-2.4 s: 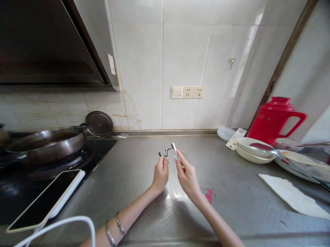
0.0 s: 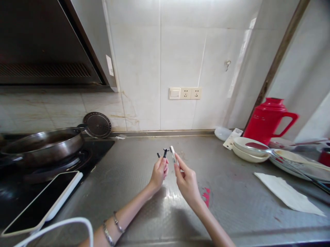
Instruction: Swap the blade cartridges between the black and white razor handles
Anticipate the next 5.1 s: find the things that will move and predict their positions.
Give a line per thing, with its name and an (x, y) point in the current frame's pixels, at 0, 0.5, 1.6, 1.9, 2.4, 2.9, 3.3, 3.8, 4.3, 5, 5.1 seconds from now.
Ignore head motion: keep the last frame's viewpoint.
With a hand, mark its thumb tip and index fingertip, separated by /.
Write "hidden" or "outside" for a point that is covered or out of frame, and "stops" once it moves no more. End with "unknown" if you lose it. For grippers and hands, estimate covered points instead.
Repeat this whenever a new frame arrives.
white toothbrush: (176, 161) (177, 162) (177, 168) (179, 170) (171, 170) (170, 167) (171, 167) (175, 165) (172, 157) (171, 164) (170, 163)
left hand: (166, 158)/(167, 164) (168, 160)/(170, 167) (165, 158)/(168, 163) (167, 158)/(168, 164) (165, 157)/(167, 166) (164, 157)/(167, 167) (165, 157)/(167, 166) (166, 158)/(169, 166) (164, 151)/(165, 154) (166, 155)/(166, 158) (166, 156)/(166, 158)
right hand: (176, 167)/(175, 155) (176, 168)/(176, 156) (176, 175)/(176, 162) (177, 176)/(178, 163) (172, 176)/(170, 162) (171, 174)/(170, 160) (171, 172)/(171, 159) (174, 170)/(174, 158) (171, 161)/(171, 150) (170, 155)/(168, 162) (168, 155)/(167, 164)

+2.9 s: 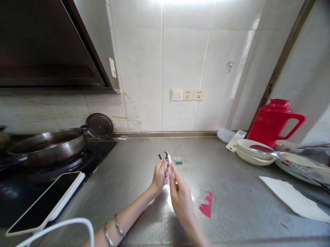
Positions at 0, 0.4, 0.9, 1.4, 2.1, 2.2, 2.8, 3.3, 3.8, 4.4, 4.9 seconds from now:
black and silver razor handle: (167, 161) (167, 160) (168, 160) (164, 153) stops
white toothbrush: (172, 169) (173, 169) (177, 167) (174, 158) (172, 166) (171, 165) (168, 170) (167, 170) (171, 169) (170, 172) (172, 169)
left hand: (166, 159)/(169, 169) (166, 159)/(169, 167) (168, 160)/(171, 168) (166, 152)/(167, 155) (168, 157)/(168, 160) stops
right hand: (172, 176)/(172, 162) (173, 174)/(173, 161) (176, 173)/(176, 160) (173, 163)/(172, 151) (172, 157)/(169, 163) (170, 157)/(169, 166) (167, 161)/(165, 170) (166, 163)/(165, 172) (169, 161)/(167, 169) stops

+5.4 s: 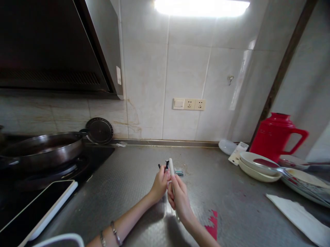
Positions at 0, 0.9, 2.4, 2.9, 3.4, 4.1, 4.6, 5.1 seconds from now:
white toothbrush: (174, 187) (175, 187) (185, 170) (184, 170) (184, 171) (183, 177) (186, 177) (184, 172)
left hand: (170, 169)/(171, 171) (170, 169)/(171, 171) (164, 176)/(172, 171) (163, 176)/(172, 173) (164, 176)/(171, 176) (164, 176)/(171, 176) (167, 176)/(172, 176) (168, 173)/(170, 175)
right hand: (172, 174)/(171, 185) (173, 176)/(171, 186) (185, 173)/(178, 171) (184, 174)/(177, 172) (185, 174)/(177, 172) (182, 178)/(175, 177) (184, 176)/(178, 174) (184, 173)/(177, 171)

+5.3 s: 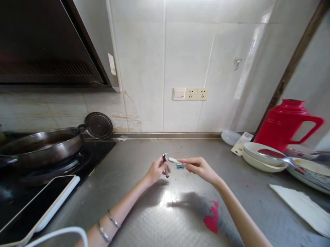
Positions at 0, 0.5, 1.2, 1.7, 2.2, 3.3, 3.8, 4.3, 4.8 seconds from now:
black and silver razor handle: (166, 165) (168, 171) (169, 176) (170, 179) (170, 179) (170, 180) (170, 181) (170, 180) (167, 166)
white toothbrush: (185, 164) (181, 153) (180, 164) (182, 161) (183, 161) (183, 162) (183, 163) (185, 161) (180, 168)
left hand: (169, 163)/(168, 164) (168, 167)/(171, 169) (170, 170)/(171, 175) (172, 173)/(171, 175) (173, 174)/(171, 174) (174, 176)/(172, 176) (174, 176)/(172, 175) (174, 175)/(172, 173) (172, 163)/(170, 162)
right hand: (184, 165)/(177, 161) (179, 154)/(175, 149) (174, 163)/(171, 161) (174, 162)/(172, 161) (175, 161)/(173, 161) (175, 163)/(172, 163) (177, 163)/(174, 163) (180, 160)/(178, 163) (176, 154)/(173, 159)

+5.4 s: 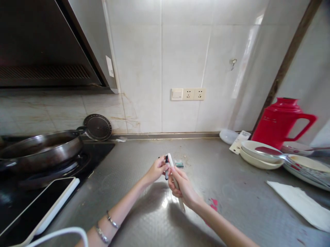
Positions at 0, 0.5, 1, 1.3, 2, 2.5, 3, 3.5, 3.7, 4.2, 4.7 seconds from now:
black and silver razor handle: (167, 168) (166, 164) (166, 162) (166, 166) (155, 159) (159, 162) (160, 164) (161, 165) (162, 166) (164, 166) (164, 161)
white toothbrush: (176, 182) (174, 184) (172, 182) (176, 184) (183, 169) (175, 174) (169, 175) stops
left hand: (172, 165)/(170, 163) (172, 166)/(170, 163) (171, 167)/(169, 164) (170, 164)/(167, 161) (157, 154)/(156, 153) (162, 158)/(160, 157) (163, 160)/(162, 159) (164, 160)/(163, 159) (165, 161)/(164, 160) (167, 161)/(166, 160) (168, 157)/(167, 156)
right hand: (172, 165)/(170, 174) (170, 166)/(168, 175) (168, 168)/(165, 177) (173, 167)/(170, 176) (178, 161)/(175, 164) (174, 167)/(174, 170) (169, 167)/(170, 168) (179, 158)/(180, 160) (181, 163)/(179, 163) stops

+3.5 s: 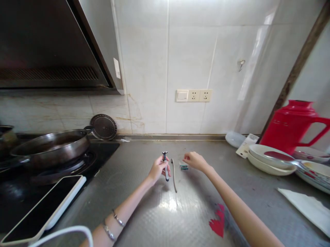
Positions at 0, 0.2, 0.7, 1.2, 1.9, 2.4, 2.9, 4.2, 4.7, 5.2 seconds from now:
black and silver razor handle: (166, 167) (167, 168) (169, 167) (170, 162) (169, 161) (165, 155) (167, 159) (166, 159) (172, 163) (173, 165)
blade cartridge with teal strip: (184, 166) (184, 166) (185, 166) (184, 165) (184, 165) (181, 156) (177, 156) (178, 149) (176, 150) (175, 152)
left hand: (169, 162)/(168, 161) (171, 163)/(169, 162) (173, 163)/(171, 162) (174, 159)/(173, 157) (174, 157)/(172, 157) (171, 156)/(169, 155) (174, 155)/(173, 158) (169, 154)/(170, 155) (177, 163)/(173, 163) (180, 165)/(174, 165)
right hand: (184, 160)/(185, 162) (186, 165)/(184, 165) (185, 166)/(183, 166) (185, 166)/(183, 167) (185, 165)/(184, 167) (182, 157)/(181, 158) (178, 156)/(175, 157) (182, 152)/(180, 153) (181, 152)/(179, 155) (180, 154)/(178, 157)

